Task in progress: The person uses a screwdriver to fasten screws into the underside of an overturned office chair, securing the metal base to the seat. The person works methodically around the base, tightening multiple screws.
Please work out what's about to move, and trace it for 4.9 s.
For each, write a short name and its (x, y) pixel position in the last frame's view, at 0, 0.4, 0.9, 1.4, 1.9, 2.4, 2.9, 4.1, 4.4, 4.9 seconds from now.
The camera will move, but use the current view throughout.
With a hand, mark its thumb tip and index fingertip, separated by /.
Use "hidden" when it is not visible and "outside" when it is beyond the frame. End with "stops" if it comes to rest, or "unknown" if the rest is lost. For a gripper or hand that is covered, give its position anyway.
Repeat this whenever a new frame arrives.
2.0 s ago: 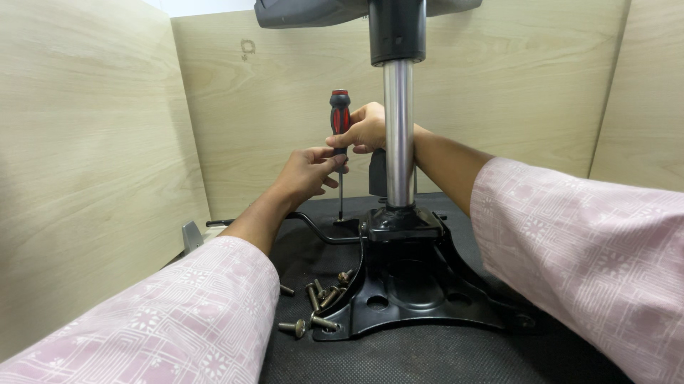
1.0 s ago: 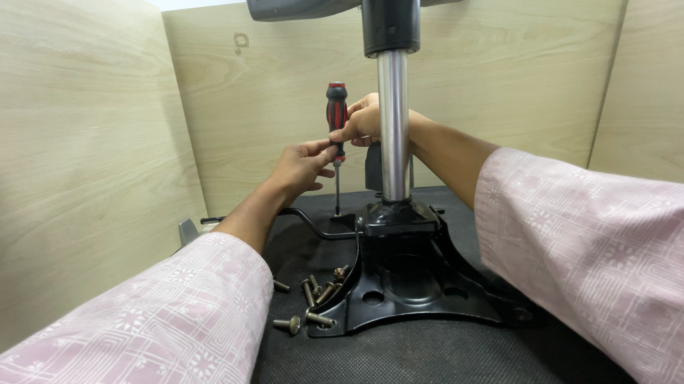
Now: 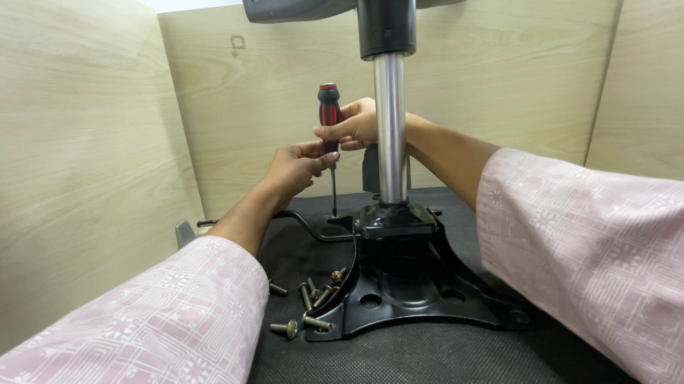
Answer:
right hand: (320, 138)/(329, 135) (326, 137)/(328, 128) (326, 144)/(333, 129) (322, 140)/(332, 123) (327, 138)/(331, 126) (329, 138)/(331, 127) (327, 136)/(334, 124) (325, 137)/(334, 133) (331, 134)/(335, 117) (325, 139)/(331, 125)

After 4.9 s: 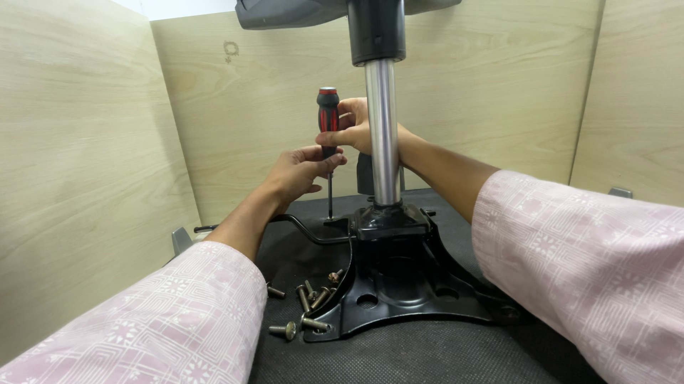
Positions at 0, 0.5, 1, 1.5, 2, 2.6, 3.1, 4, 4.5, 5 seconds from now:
right hand: (320, 141)/(326, 127) (323, 142)/(332, 128) (322, 138)/(331, 125) (325, 134)/(331, 112) (326, 136)/(333, 110) (327, 142)/(331, 120) (322, 140)/(331, 134) (324, 139)/(333, 126) (327, 144)/(333, 127) (324, 138)/(338, 133)

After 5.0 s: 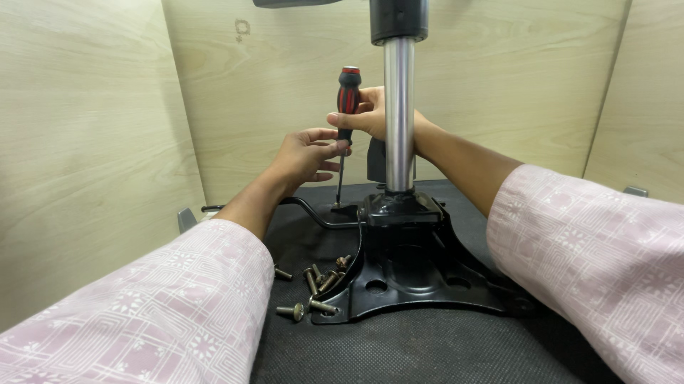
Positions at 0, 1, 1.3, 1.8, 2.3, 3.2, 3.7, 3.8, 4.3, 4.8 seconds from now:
right hand: (333, 124)/(347, 121) (338, 121)/(342, 104) (330, 125)/(344, 115) (333, 125)/(342, 98) (336, 123)/(340, 103) (331, 121)/(344, 102) (337, 113)/(346, 92) (330, 115)/(345, 96) (340, 119)/(348, 93) (332, 121)/(344, 100)

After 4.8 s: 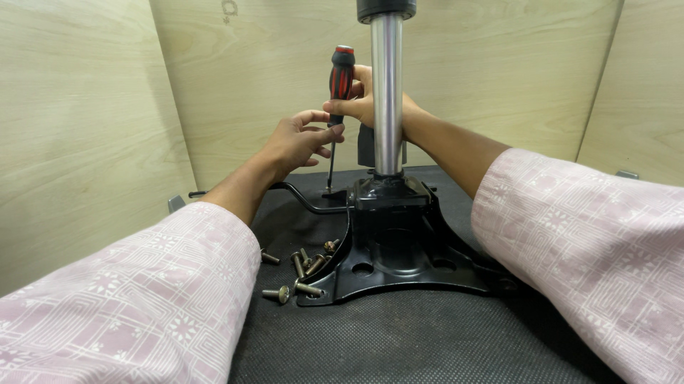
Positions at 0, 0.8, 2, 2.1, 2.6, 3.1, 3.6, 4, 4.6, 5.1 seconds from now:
left hand: (342, 128)/(335, 123) (340, 121)/(340, 124) (340, 120)/(341, 120) (343, 121)/(339, 122) (344, 124)/(341, 124) (343, 119)/(344, 123) (338, 123)/(341, 122) (349, 137)/(338, 125) (352, 138)/(330, 130) (345, 125)/(335, 121)
right hand: (327, 107)/(339, 86) (330, 101)/(338, 77) (332, 102)/(335, 84) (328, 102)/(338, 81) (333, 104)/(332, 76) (335, 99)/(341, 65) (331, 108)/(344, 77) (327, 112)/(335, 93) (325, 112)/(333, 96) (328, 102)/(335, 74)

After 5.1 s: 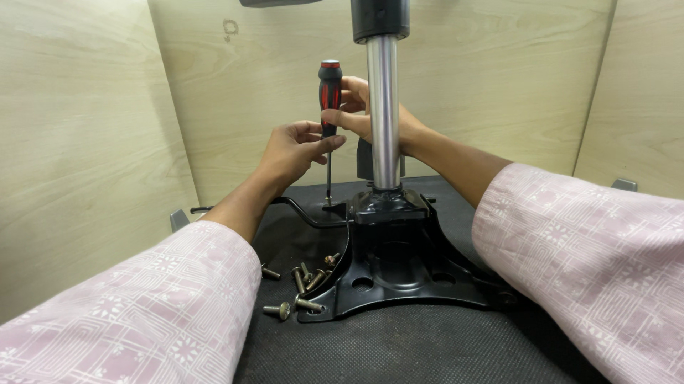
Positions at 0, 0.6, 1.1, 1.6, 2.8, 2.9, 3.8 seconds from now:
left hand: (342, 139)/(332, 135) (340, 137)/(333, 136) (341, 136)/(338, 137) (337, 134)/(338, 133) (334, 132)/(337, 123) (337, 134)/(337, 125) (336, 132)/(340, 129)

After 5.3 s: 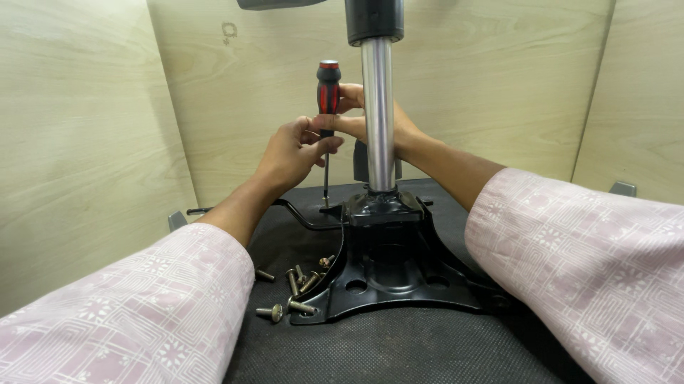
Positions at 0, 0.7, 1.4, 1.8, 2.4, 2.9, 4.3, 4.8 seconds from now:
left hand: (339, 139)/(327, 134) (346, 149)/(321, 137) (337, 139)/(332, 134) (340, 137)/(335, 132) (342, 140)/(333, 128) (336, 138)/(336, 134) (340, 149)/(324, 136) (318, 206)/(319, 198)
right hand: (319, 125)/(327, 102) (316, 127)/(328, 94) (325, 119)/(326, 97) (328, 119)/(337, 76) (323, 117)/(330, 95) (326, 113)/(331, 88) (330, 125)/(346, 68) (332, 123)/(347, 72)

